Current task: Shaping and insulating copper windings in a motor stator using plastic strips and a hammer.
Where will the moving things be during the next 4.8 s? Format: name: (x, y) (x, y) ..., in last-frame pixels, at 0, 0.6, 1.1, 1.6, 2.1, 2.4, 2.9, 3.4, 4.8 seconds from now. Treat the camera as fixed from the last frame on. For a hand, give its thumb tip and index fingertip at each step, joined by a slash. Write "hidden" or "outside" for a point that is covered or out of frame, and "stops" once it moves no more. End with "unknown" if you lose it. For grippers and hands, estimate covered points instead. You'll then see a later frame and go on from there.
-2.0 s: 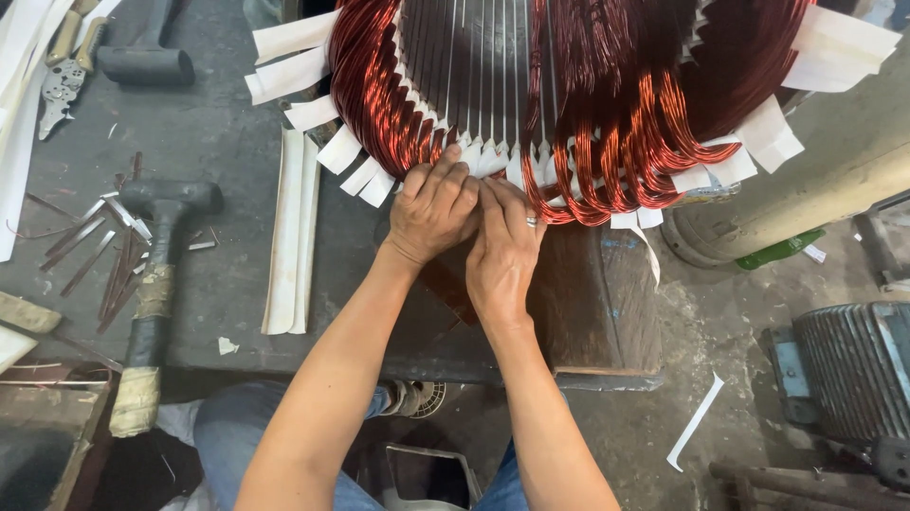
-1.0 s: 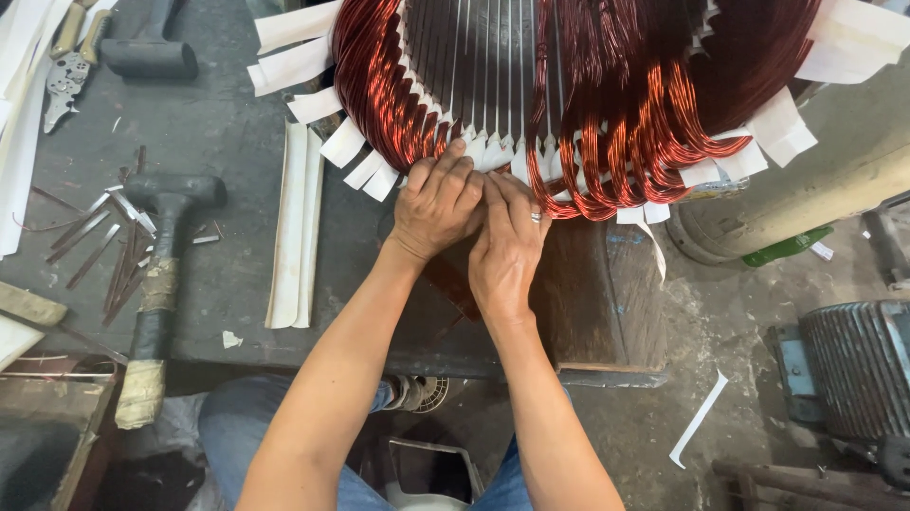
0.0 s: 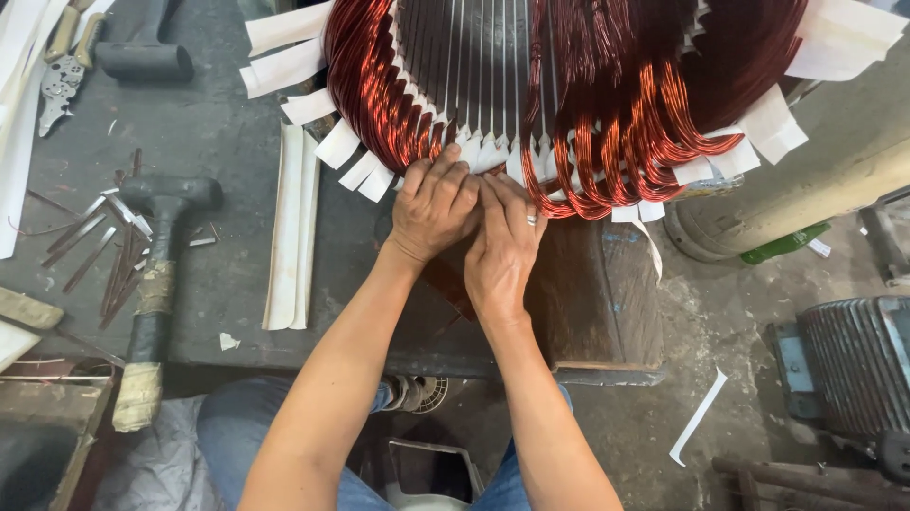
black mallet with taped handle: (158, 278) (158, 278) (158, 278) (158, 278) (158, 278) (158, 278) (158, 278) (155, 285) (503, 257)
left hand: (484, 185)/(474, 177) (484, 186)/(474, 178) (483, 184)/(473, 179) (483, 220)/(475, 176) (492, 203)/(475, 174) (496, 194)/(470, 183) (413, 291)/(406, 259) (184, 328)/(130, 324) (536, 237)/(529, 194)
right hand: (490, 205)/(476, 181) (490, 204)/(477, 182) (491, 208)/(477, 182) (521, 259)/(519, 216) (513, 216)/(517, 198) (523, 213)/(512, 191) (465, 293)/(470, 254) (420, 417)/(407, 387) (497, 284)/(490, 294)

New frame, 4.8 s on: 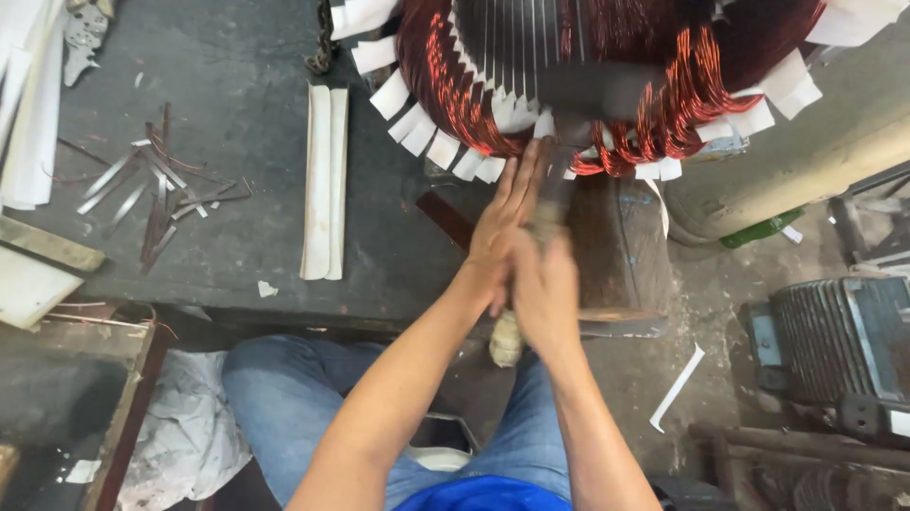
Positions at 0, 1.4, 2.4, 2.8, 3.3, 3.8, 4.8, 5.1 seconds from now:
black mallet with taped handle: (546, 210) (498, 215) (528, 247) (509, 213) (556, 208) (839, 279) (477, 276) (429, 246)
left hand: (561, 202)/(561, 159) (535, 196)/(566, 163) (539, 208)/(567, 169) (533, 201)/(560, 164) (525, 199)/(549, 164) (509, 184)/(509, 135) (405, 182)/(425, 144) (409, 199)/(426, 170)
right hand: (543, 233)/(533, 244) (498, 249)/(505, 253) (529, 263)/(542, 277) (508, 231)/(503, 248) (506, 238)/(497, 260) (617, 292)/(641, 294) (482, 310)/(506, 321) (464, 271)/(471, 249)

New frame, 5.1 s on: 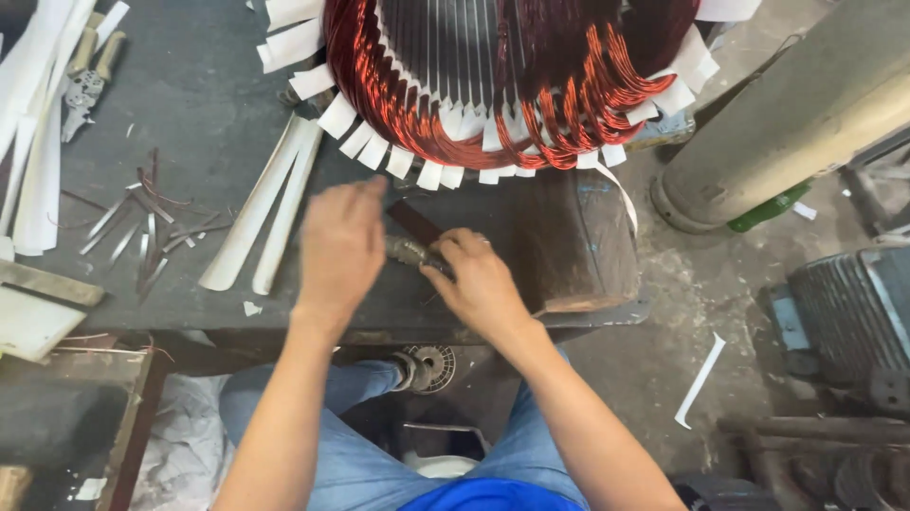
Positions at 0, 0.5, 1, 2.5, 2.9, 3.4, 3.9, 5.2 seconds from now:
left hand: (372, 205)/(384, 176) (493, 181)/(499, 145) (486, 185)/(497, 147) (463, 160)/(470, 126) stops
right hand: (432, 268)/(439, 247) (573, 209)/(576, 212) (584, 210)/(584, 209) (596, 207)/(593, 210) stops

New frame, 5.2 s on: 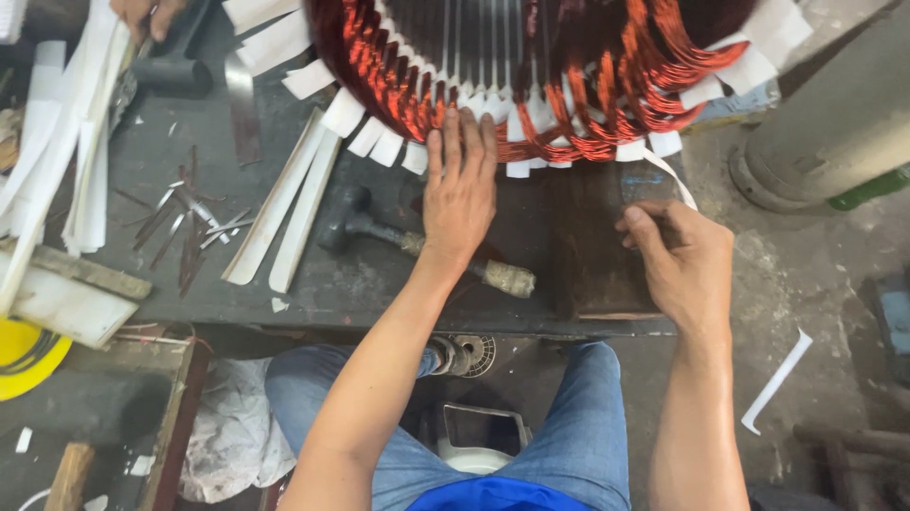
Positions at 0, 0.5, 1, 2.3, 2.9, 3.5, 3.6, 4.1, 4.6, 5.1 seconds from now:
white curved insulation strip: (304, 207) (304, 207) (304, 207) (304, 207) (304, 207) (302, 201) (268, 207) (504, 232) (469, 202) (482, 117)
left hand: (484, 160)/(488, 116) (475, 157)/(485, 116) (482, 158)/(485, 115) (481, 161)/(486, 115) (457, 184)/(454, 139) (284, 263)/(264, 253) (275, 294)/(271, 287) (452, 348)/(457, 330) (323, 242)/(337, 252) (323, 242)/(337, 251)
right hand: (635, 210)/(630, 215) (633, 209)/(626, 220) (630, 208)/(627, 211) (632, 208)/(626, 210) (630, 206)/(624, 214) (569, 289)/(559, 293) (504, 337)/(497, 329) (483, 280)/(504, 230) (452, 209)/(470, 176) (460, 148)/(477, 113)

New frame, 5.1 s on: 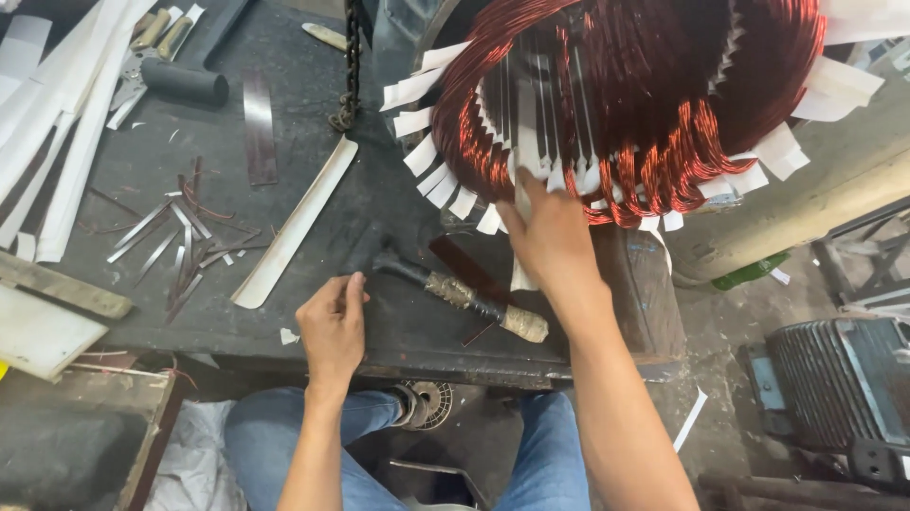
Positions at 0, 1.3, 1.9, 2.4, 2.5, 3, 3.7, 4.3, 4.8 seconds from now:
white curved insulation strip: (526, 177) (526, 118) (523, 109) (526, 94) (525, 100) (510, 119) (519, 79) stops
white curved insulation strip: (296, 223) (296, 223) (296, 223) (296, 223) (296, 223) (302, 204) (582, 295) (616, 238) (529, 205)
left hand: (355, 273)/(364, 283) (358, 276)/(365, 285) (361, 276)/(367, 290) (360, 275)/(368, 290) (355, 273)/(365, 285) (294, 242)/(275, 233) (585, 410)/(562, 367) (329, 260)/(340, 272) (327, 260)/(339, 271)
right hand: (506, 201)/(520, 173) (529, 214)/(540, 158) (535, 181)/(529, 130) (536, 177)/(527, 104) (535, 177)/(528, 99) (528, 169)/(539, 134) (564, 267)/(568, 204) (557, 194)/(553, 176) (516, 158)/(516, 145)

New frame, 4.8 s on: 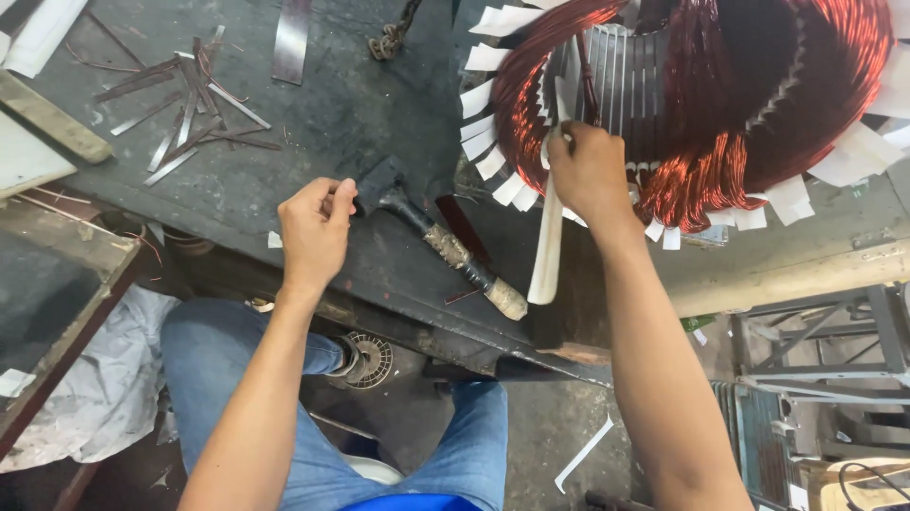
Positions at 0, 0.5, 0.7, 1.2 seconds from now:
white curved insulation strip: (552, 192) (526, 175) (542, 175) (558, 168)
left hand: (347, 181)/(354, 196) (348, 184)/(354, 197) (411, 235)/(406, 224) (541, 264)/(550, 241)
right hand: (558, 142)/(558, 132) (545, 159)/(556, 134) (555, 138)/(568, 119) (565, 126)/(562, 114)

